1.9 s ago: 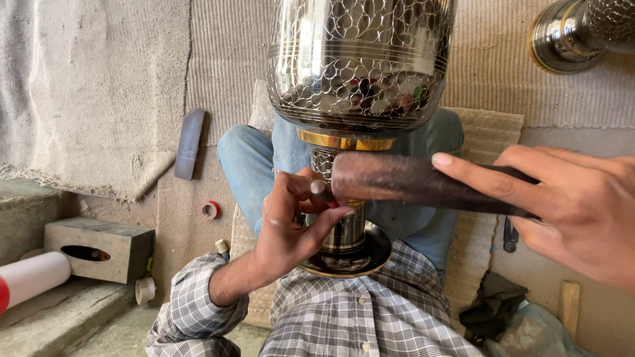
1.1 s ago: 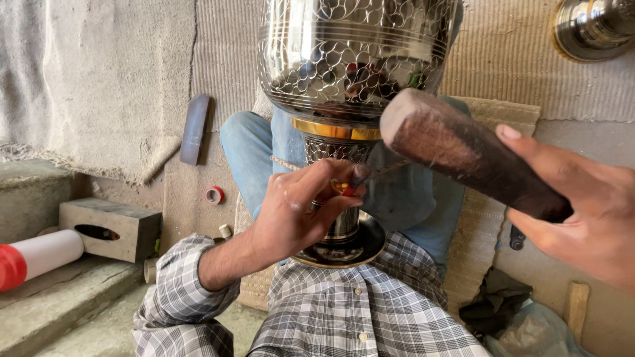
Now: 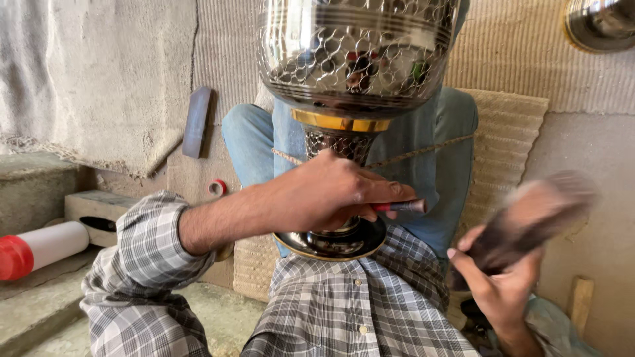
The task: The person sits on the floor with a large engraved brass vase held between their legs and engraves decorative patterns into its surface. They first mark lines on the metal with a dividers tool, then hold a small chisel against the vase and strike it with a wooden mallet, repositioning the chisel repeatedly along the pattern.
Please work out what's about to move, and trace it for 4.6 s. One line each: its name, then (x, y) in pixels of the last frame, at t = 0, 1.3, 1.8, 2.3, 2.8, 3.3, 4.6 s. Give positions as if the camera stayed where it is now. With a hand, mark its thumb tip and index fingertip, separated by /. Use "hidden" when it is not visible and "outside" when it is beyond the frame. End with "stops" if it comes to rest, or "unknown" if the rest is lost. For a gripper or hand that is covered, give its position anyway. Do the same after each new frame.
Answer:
dark wooden mallet: (521, 226) (570, 265) (407, 156) (410, 94) (401, 152) (467, 141) (563, 288)
small chisel with red tape: (397, 206) (356, 197) (315, 178) (303, 182) (295, 173) (329, 184) (385, 230)
left hand: (376, 220)/(418, 197) (343, 207)/(372, 180) (321, 192)/(316, 151) (317, 199)/(298, 170) (314, 194)/(287, 162) (339, 204)/(318, 180) (356, 227)/(403, 225)
right hand: (458, 249)/(498, 223) (494, 240)/(561, 215) (479, 206)/(443, 134) (472, 170)/(434, 63) (492, 192)/(420, 126) (502, 199)/(510, 128) (484, 261)/(569, 259)

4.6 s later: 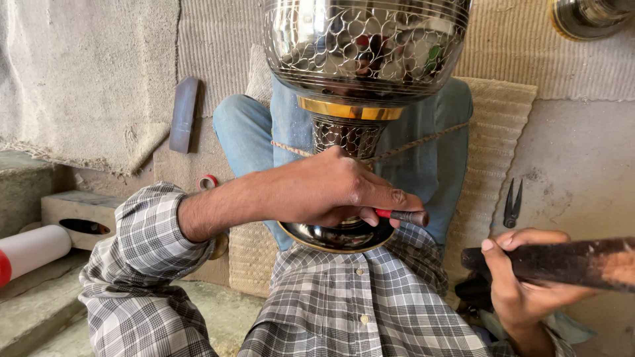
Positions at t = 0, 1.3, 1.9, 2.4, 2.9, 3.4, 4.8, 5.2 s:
dark wooden mallet: (566, 263) (455, 122) (402, 166) (409, 168) (456, 208) (462, 220) (561, 140) (609, 99)
small chisel with red tape: (401, 215) (334, 175) hidden hidden (272, 160) (257, 163) (338, 158) (340, 163)
left hand: (371, 215)/(420, 210) (341, 193)/(334, 163) (333, 202)/(305, 183) (332, 198)/(299, 180) (291, 163)/(263, 149) (275, 173)/(251, 152) (345, 183)/(337, 141) (346, 182)/(340, 141)
right hand: (489, 242)/(571, 235) (500, 189)/(475, 112) (523, 182)/(432, 127) (535, 199)/(425, 150) (397, 257)/(409, 212) (383, 253)/(400, 220) (452, 198)/(482, 174) (508, 186)/(561, 130)

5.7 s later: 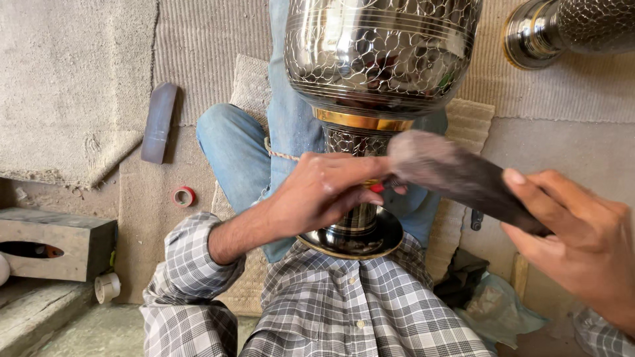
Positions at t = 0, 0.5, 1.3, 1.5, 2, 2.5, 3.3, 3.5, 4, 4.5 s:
dark wooden mallet: (464, 180) (553, 126) (456, 147) (497, 135) (459, 177) (530, 189) (475, 181) (490, 144) (432, 148) (438, 146)
small chisel with red tape: (383, 184) (376, 172) (361, 172) (369, 171) (381, 184) (396, 200) (359, 171) (356, 170) (346, 176) (339, 182)
left hand: (381, 199)/(402, 162) (371, 193)/(386, 155) (362, 191)/(364, 155) (367, 192)/(375, 150) (380, 202)/(400, 161) (382, 213)/(411, 183) (364, 193)/(362, 155) (362, 190)/(357, 155) (355, 189)/(344, 164) (354, 196)/(331, 176)
right hand: (507, 225)/(507, 171) (507, 198)/(559, 135) (507, 186)/(490, 119) (526, 179)/(534, 132) (496, 217)/(514, 161) (488, 225)/(527, 183) (490, 208)/(516, 176) (495, 192)/(534, 132) (505, 182)/(458, 120) (520, 180)/(470, 133)

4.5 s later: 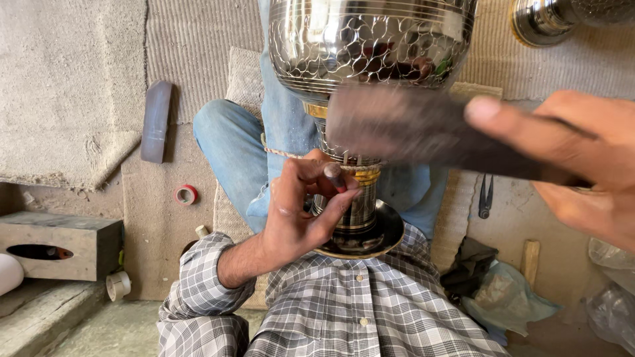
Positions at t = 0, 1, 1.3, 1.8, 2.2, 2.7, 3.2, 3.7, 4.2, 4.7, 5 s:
dark wooden mallet: (442, 135) (441, 144) (465, 145) (505, 192) (485, 226) (480, 232) (506, 257) (493, 210) (480, 211) (517, 144) (513, 89)
small chisel with red tape: (336, 178) (351, 178) (382, 171) (420, 193) (425, 215) (429, 208) (424, 222) (384, 180) (388, 203) (370, 178) (337, 172)
left hand: (352, 192)/(327, 172) (362, 190)/(342, 166) (376, 187)/(381, 161) (404, 209)/(440, 174) (396, 219)/(441, 208) (405, 222)/(453, 211) (397, 226)/(451, 220) (376, 196)/(399, 168) (363, 203)/(411, 184) (355, 195)/(375, 157) (344, 188)/(340, 150)
right hand: (534, 169)/(476, 120) (535, 178)/(470, 130) (520, 181)/(505, 118) (478, 224)/(520, 185) (466, 235)/(502, 227) (448, 235)/(496, 224) (462, 239)/(501, 235) (457, 222)/(510, 208) (499, 230)/(523, 214) (516, 202)/(534, 139) (505, 161)/(515, 104)

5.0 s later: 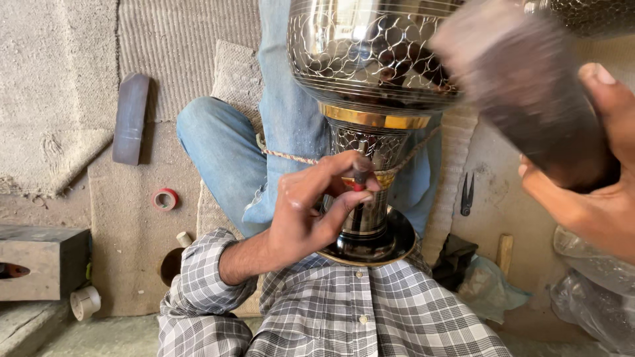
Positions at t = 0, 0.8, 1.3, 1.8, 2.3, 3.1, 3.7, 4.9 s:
dark wooden mallet: (531, 97) (460, 141) (576, 246) (537, 286) (477, 170) (524, 141) (462, 229) (470, 101)
small chisel with red tape: (360, 176) (366, 181) (409, 202) (417, 241) (372, 177) (406, 182) (426, 221) (355, 179)
left hand: (366, 192)/(366, 153) (372, 198)/(371, 168) (394, 215)/(431, 188) (387, 232)/(438, 237) (377, 196)/(374, 159) (395, 199)/(423, 162) (401, 227)/(451, 215) (365, 195)/(355, 163)
right hand: (518, 164)/(536, 112) (516, 176)/(495, 110) (541, 229)/(561, 236) (493, 255)/(507, 238) (485, 189)/(517, 163) (505, 198)/(540, 133) (469, 231)/(491, 223) (509, 156)/(520, 81)

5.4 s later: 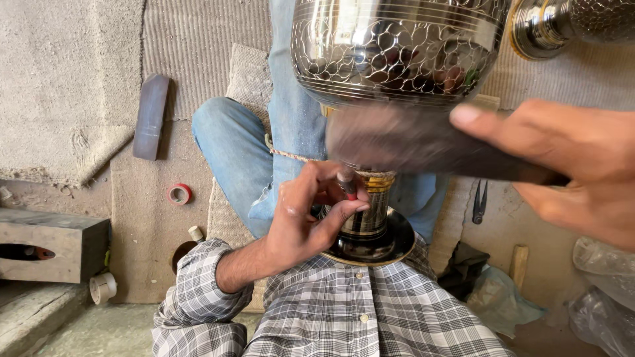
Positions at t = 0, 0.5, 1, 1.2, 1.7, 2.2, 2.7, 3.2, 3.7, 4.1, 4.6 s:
dark wooden mallet: (437, 144) (418, 168) (430, 199) (425, 230) (455, 210) (454, 210) (457, 214) (460, 211) (459, 211) (539, 213) (555, 111)
small chisel with red tape: (347, 185) (311, 179) (279, 174) (277, 166) (291, 212) (298, 212) (298, 204) (332, 210) (340, 209) (362, 176) (382, 175)
left hand: (360, 204)/(348, 178) (354, 208)/(339, 184) (298, 172)/(262, 164) (298, 167)/(268, 155) (317, 209)/(278, 202) (319, 205)/(289, 199) (321, 202)/(294, 191) (348, 208)/(337, 194) (354, 210)/(344, 190) (373, 194)/(368, 160) (384, 190)/(388, 152)
right hand: (516, 182)/(453, 126) (527, 172)/(444, 129) (412, 263)/(411, 223) (384, 277)/(395, 232) (402, 252)/(413, 215) (405, 247)/(417, 218) (402, 257)/(416, 221) (408, 256)/(418, 220) (408, 254)/(418, 217) (460, 194)/(515, 170) (482, 191)/(530, 147)

